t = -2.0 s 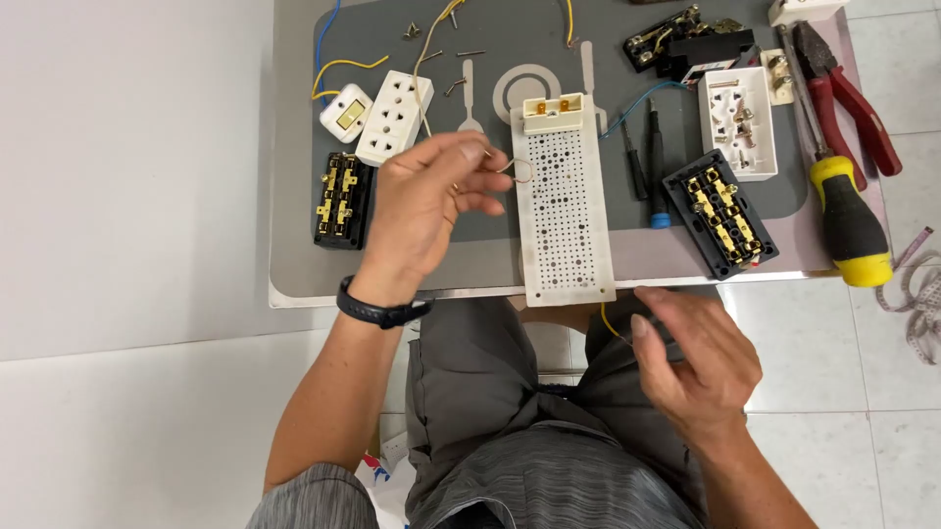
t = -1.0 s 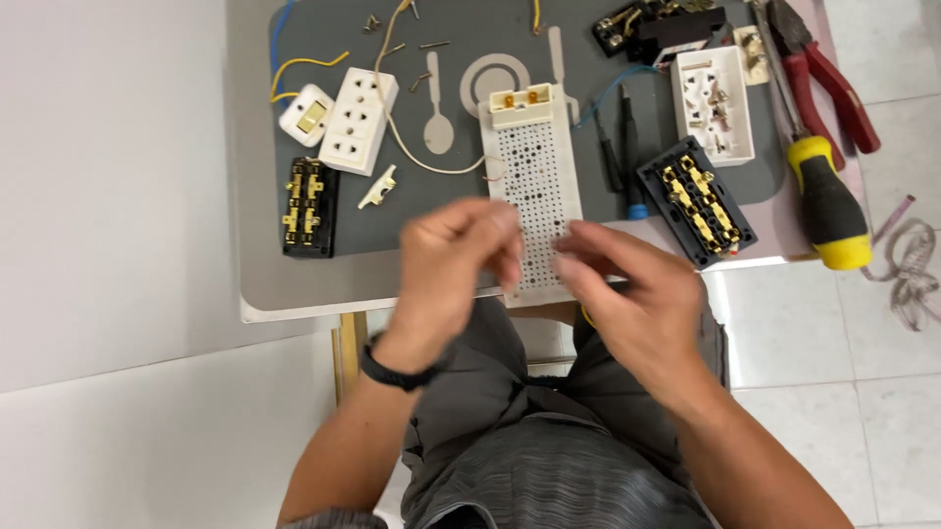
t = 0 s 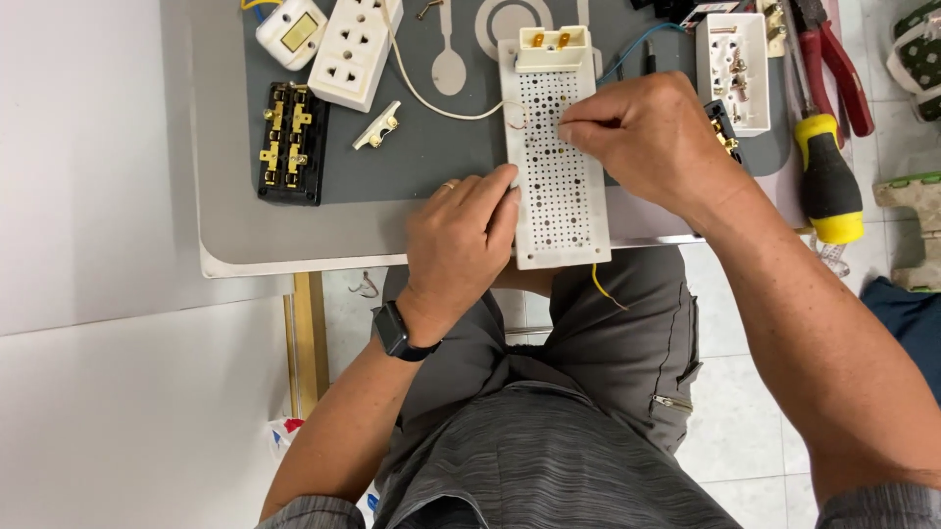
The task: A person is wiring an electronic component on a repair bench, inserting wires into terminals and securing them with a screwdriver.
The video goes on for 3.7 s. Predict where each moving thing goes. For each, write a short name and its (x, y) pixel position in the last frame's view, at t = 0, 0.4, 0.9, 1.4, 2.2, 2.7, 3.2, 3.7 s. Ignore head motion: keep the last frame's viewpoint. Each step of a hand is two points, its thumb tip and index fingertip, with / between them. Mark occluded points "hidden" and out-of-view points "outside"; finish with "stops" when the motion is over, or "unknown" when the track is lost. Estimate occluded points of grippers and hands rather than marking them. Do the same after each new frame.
black screwdriver with blue cap: (650, 62) (650, 62) (650, 62) (650, 62) (650, 62) (650, 62) (657, 90) outside
small dark screw: hidden hidden hidden hidden (548, 223) (460, 155) stops
left hand: (508, 186)/(511, 172) (511, 185)/(516, 176) (513, 187)/(515, 182) (517, 187)/(522, 181) (533, 238)/(541, 219) (456, 161)/(442, 191) (510, 50)/(514, 28) (543, 73)/(532, 48)
right hand: (563, 126)/(559, 132) (563, 124)/(561, 124) (567, 124)/(571, 141) (573, 116)/(616, 148) (561, 225)/(546, 233) (658, 178)/(656, 173) (653, 163)/(641, 124) outside

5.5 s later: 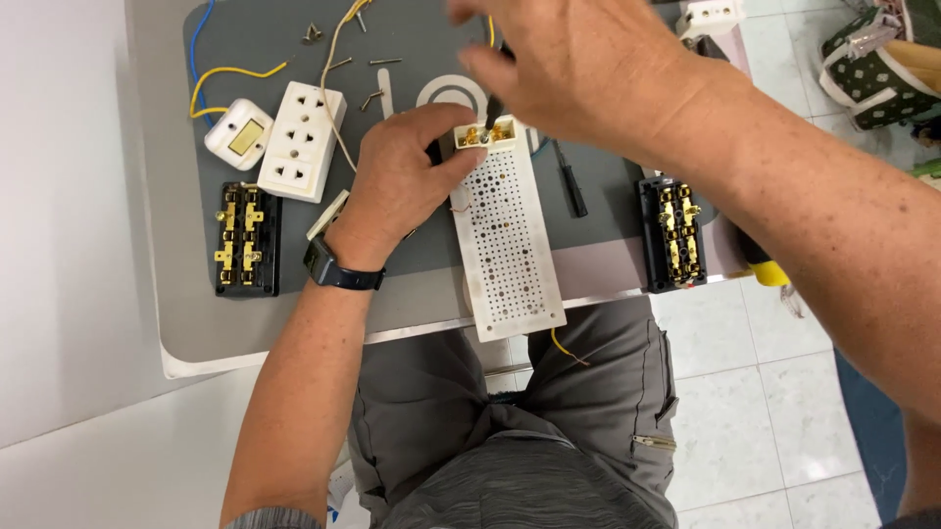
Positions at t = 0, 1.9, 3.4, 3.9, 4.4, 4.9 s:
black screwdriver with blue cap: (498, 91) (504, 76) (523, 71) (530, 34) (774, 180) (648, 323)
small dark screw: (409, 231) (409, 231) (409, 231) (409, 231) (409, 231) (439, 256)
left hand: (478, 149)/(473, 117) (449, 133)/(460, 110) (455, 126)/(467, 107) (485, 121)/(473, 72) (346, 65)/(330, 67) (398, 234)/(387, 261)
right hand: (474, 46)/(471, 8) (508, 50)/(538, 55) (521, 52)/outside (534, 18)/outside (716, 142)/(752, 84) (666, 297)/(689, 268)

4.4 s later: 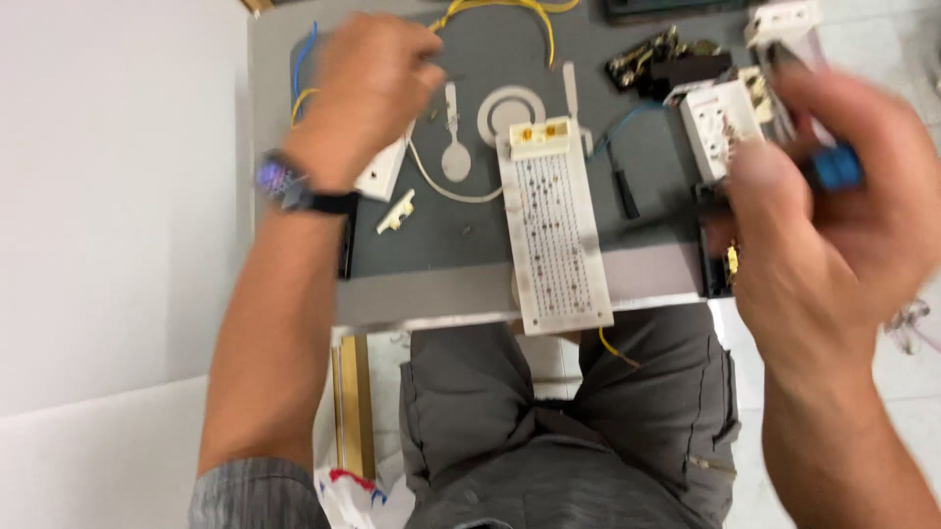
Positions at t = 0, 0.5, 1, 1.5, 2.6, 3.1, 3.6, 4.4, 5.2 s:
black screwdriver with blue cap: (801, 170) (681, 307) (669, 304) (674, 314) (675, 277) (690, 260) (709, 117) (625, 101) (569, 90)
small dark screw: (466, 229) (490, 251) (524, 281) (541, 293) (557, 260) (562, 243) (577, 132) (548, 124) hidden
left hand: (417, 79)/(403, 81) (453, 230)/(442, 254) (517, 288)/(527, 291) (536, 293)/(542, 301) (548, 256)/(556, 267) (557, 262)/(568, 238) (545, 148)/(534, 103) (540, 157)/(539, 124) (532, 147)/(532, 129)
right hand: (752, 138)/(789, 82) (708, 297)/(735, 269) (710, 299)/(732, 274) (709, 310)/(733, 280) (680, 274)/(720, 258) (712, 256)/(746, 243) (719, 104)/(763, 75) (625, 105)/(640, 58) (563, 89)/(574, 75)

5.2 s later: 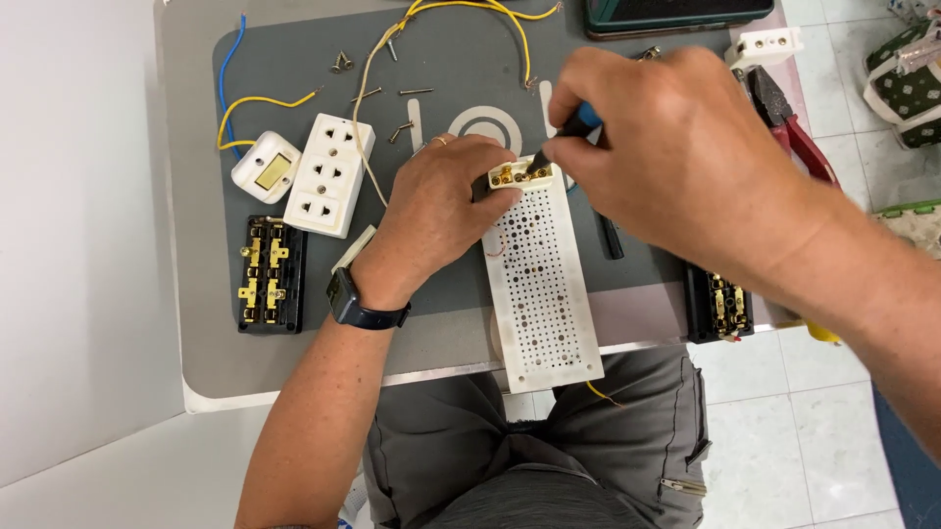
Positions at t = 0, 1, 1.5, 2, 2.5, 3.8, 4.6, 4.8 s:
black screwdriver with blue cap: (562, 140) (542, 148) (533, 144) (547, 137) (556, 142) (538, 149) (543, 152) (551, 142)
left hand: (512, 189)/(511, 169) (496, 189)/(484, 189) (497, 191)/(499, 180) (502, 192)/(506, 162) (499, 191)/(505, 163) (488, 188)/(474, 194) (501, 190)/(503, 165) (501, 189)/(507, 169)
right hand: (555, 137)/(568, 123) (555, 136)/(565, 104) (537, 131)/(557, 125) (556, 111)/(568, 93) (534, 134)/(598, 111) (561, 134)/(564, 105) (548, 126)/(585, 119) (536, 141)/(564, 81)

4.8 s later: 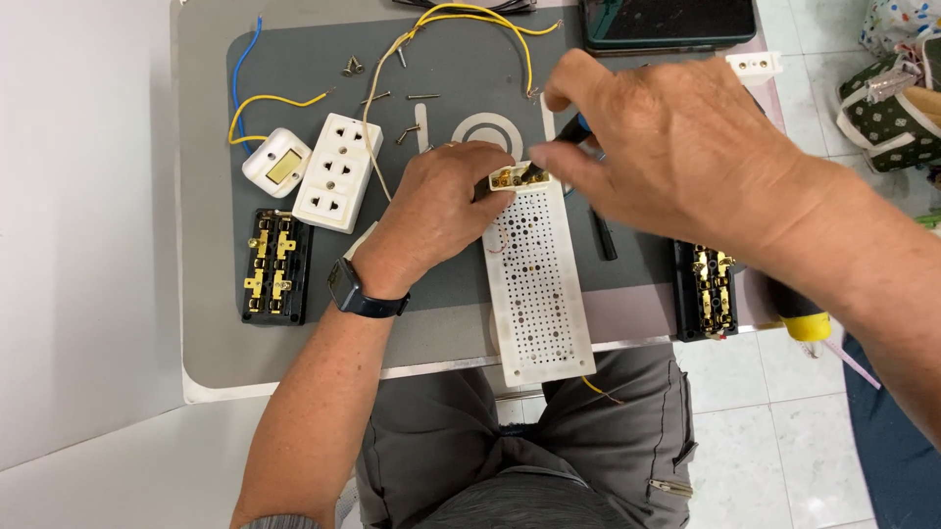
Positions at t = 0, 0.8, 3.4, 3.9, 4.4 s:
black screwdriver with blue cap: (559, 147) (542, 157) hidden hidden (542, 155)
left hand: (507, 192)/(513, 173) (505, 195)/(512, 163) (500, 179)/(467, 189) (501, 193)/(489, 167) (503, 200)/(488, 194)
right hand: (544, 145)/(572, 92) (550, 133)/(584, 112) unknown

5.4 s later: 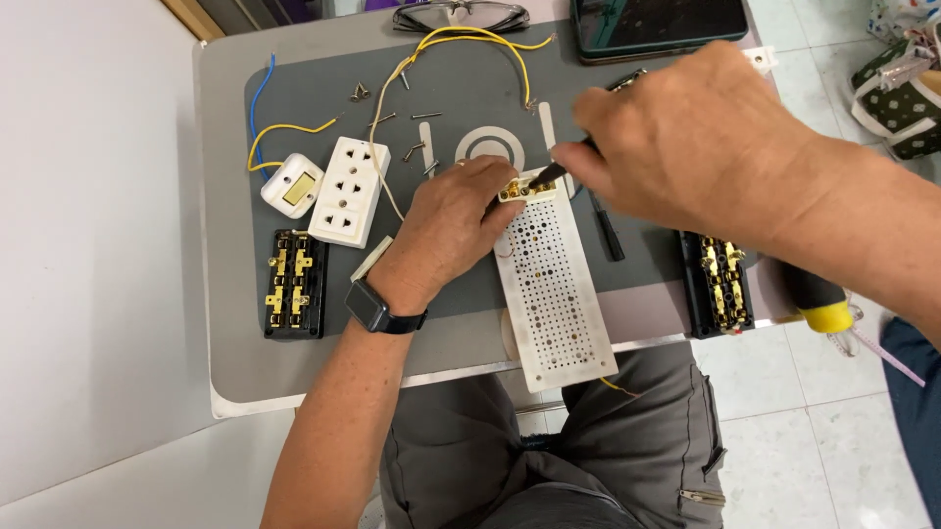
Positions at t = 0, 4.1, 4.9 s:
black screwdriver with blue cap: (566, 160) (555, 186) hidden
white perforated mounting board: (553, 284) (571, 300) (580, 297)
cream fuse holder with brass terminals: (526, 188) (548, 203) hidden
left hand: (516, 206)/(509, 188) (553, 201)/(530, 212) (557, 199)/(514, 213)
right hand: (558, 151)/(627, 133) (563, 147)/(581, 128) (580, 147)/(592, 152)

